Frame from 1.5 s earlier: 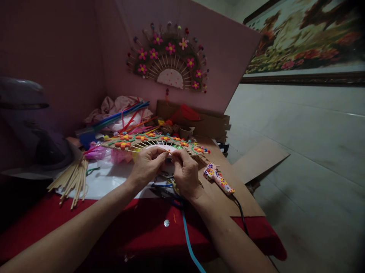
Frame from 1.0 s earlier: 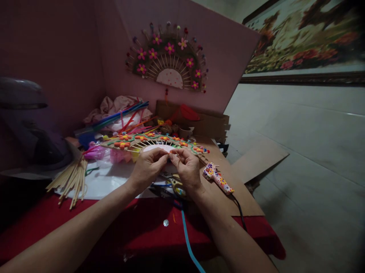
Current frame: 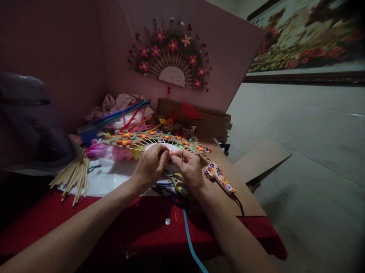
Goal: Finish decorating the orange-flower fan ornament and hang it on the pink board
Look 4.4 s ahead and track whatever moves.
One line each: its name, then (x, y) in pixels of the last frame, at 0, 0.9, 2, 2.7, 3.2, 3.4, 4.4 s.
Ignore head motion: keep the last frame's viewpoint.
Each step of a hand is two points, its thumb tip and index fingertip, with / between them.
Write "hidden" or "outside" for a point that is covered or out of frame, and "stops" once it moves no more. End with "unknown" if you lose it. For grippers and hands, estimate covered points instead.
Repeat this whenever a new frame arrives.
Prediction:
left hand: (167, 152)/(168, 156) (167, 150)/(168, 154) (169, 151)/(170, 155) (161, 144)/(163, 150) (172, 164)/(176, 160) (171, 162)/(174, 163) (169, 152)/(171, 154)
right hand: (170, 156)/(169, 158) (174, 155)/(174, 158) (172, 155)/(172, 158) (181, 150)/(181, 152) (183, 148)/(184, 150) (184, 147)/(185, 150) (174, 153)/(173, 158)

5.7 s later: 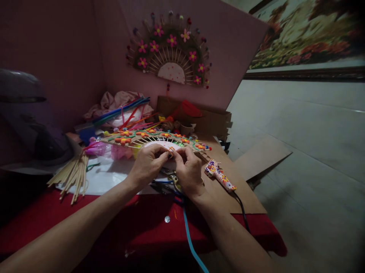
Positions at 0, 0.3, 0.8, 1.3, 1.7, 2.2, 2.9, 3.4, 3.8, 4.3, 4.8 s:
left hand: (169, 153)/(171, 156) (172, 153)/(172, 154) (169, 148)/(168, 150) (170, 151)/(171, 153) (174, 154)/(173, 155) (173, 153)/(171, 157) (174, 152)/(171, 155) (172, 152)/(170, 155) (168, 148)/(166, 152) (168, 148)/(166, 150) (172, 152)/(170, 155)

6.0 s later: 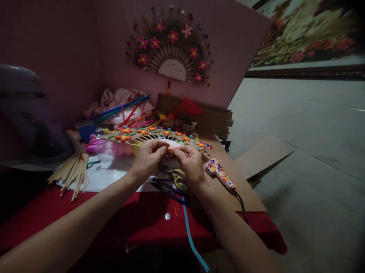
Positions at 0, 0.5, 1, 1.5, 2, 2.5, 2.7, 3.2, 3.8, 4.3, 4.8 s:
left hand: (169, 148)/(171, 148) (172, 156)/(174, 155) (169, 152)/(170, 154) (173, 150)/(169, 154) (171, 148)/(169, 151) (171, 148)/(169, 150) (170, 147)/(168, 150) (171, 148)/(168, 150) (172, 150)/(170, 152) (171, 152)/(169, 154) (172, 149)/(170, 152)
right hand: (173, 148)/(175, 153) (176, 147)/(178, 150) (178, 146)/(180, 150) (178, 144)/(180, 146) (174, 150)/(175, 154) (175, 151)/(175, 155) (173, 151)/(174, 156) (174, 151)/(175, 156) (173, 151)/(174, 155) (186, 143)/(184, 147) (178, 148)/(176, 151)

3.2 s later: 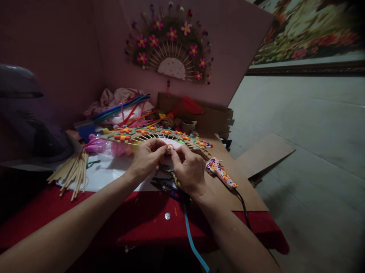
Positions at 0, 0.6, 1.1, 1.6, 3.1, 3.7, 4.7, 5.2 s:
right hand: (173, 150)/(175, 155) (173, 150)/(174, 155) (186, 142)/(183, 146) (178, 147)/(176, 150) (176, 150)/(175, 152) (175, 150)/(174, 152) (172, 151)/(171, 151) (176, 147)/(175, 147)

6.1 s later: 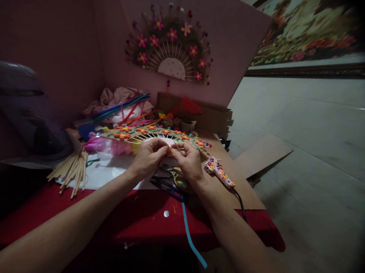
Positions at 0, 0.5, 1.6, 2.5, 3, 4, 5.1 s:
right hand: (171, 148)/(171, 148) (173, 148)/(173, 151) (177, 144)/(177, 148) (174, 147)/(175, 152) (174, 149)/(174, 153) (175, 148)/(175, 152) (173, 149)/(172, 156)

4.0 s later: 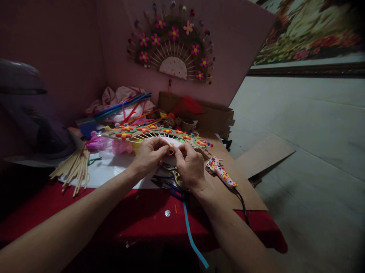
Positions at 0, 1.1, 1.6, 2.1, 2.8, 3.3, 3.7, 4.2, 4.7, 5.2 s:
right hand: (176, 148)/(176, 152) (174, 149)/(173, 156) (187, 143)/(184, 149) (172, 148)/(171, 149) (184, 140)/(182, 146) (175, 151)/(173, 158) stops

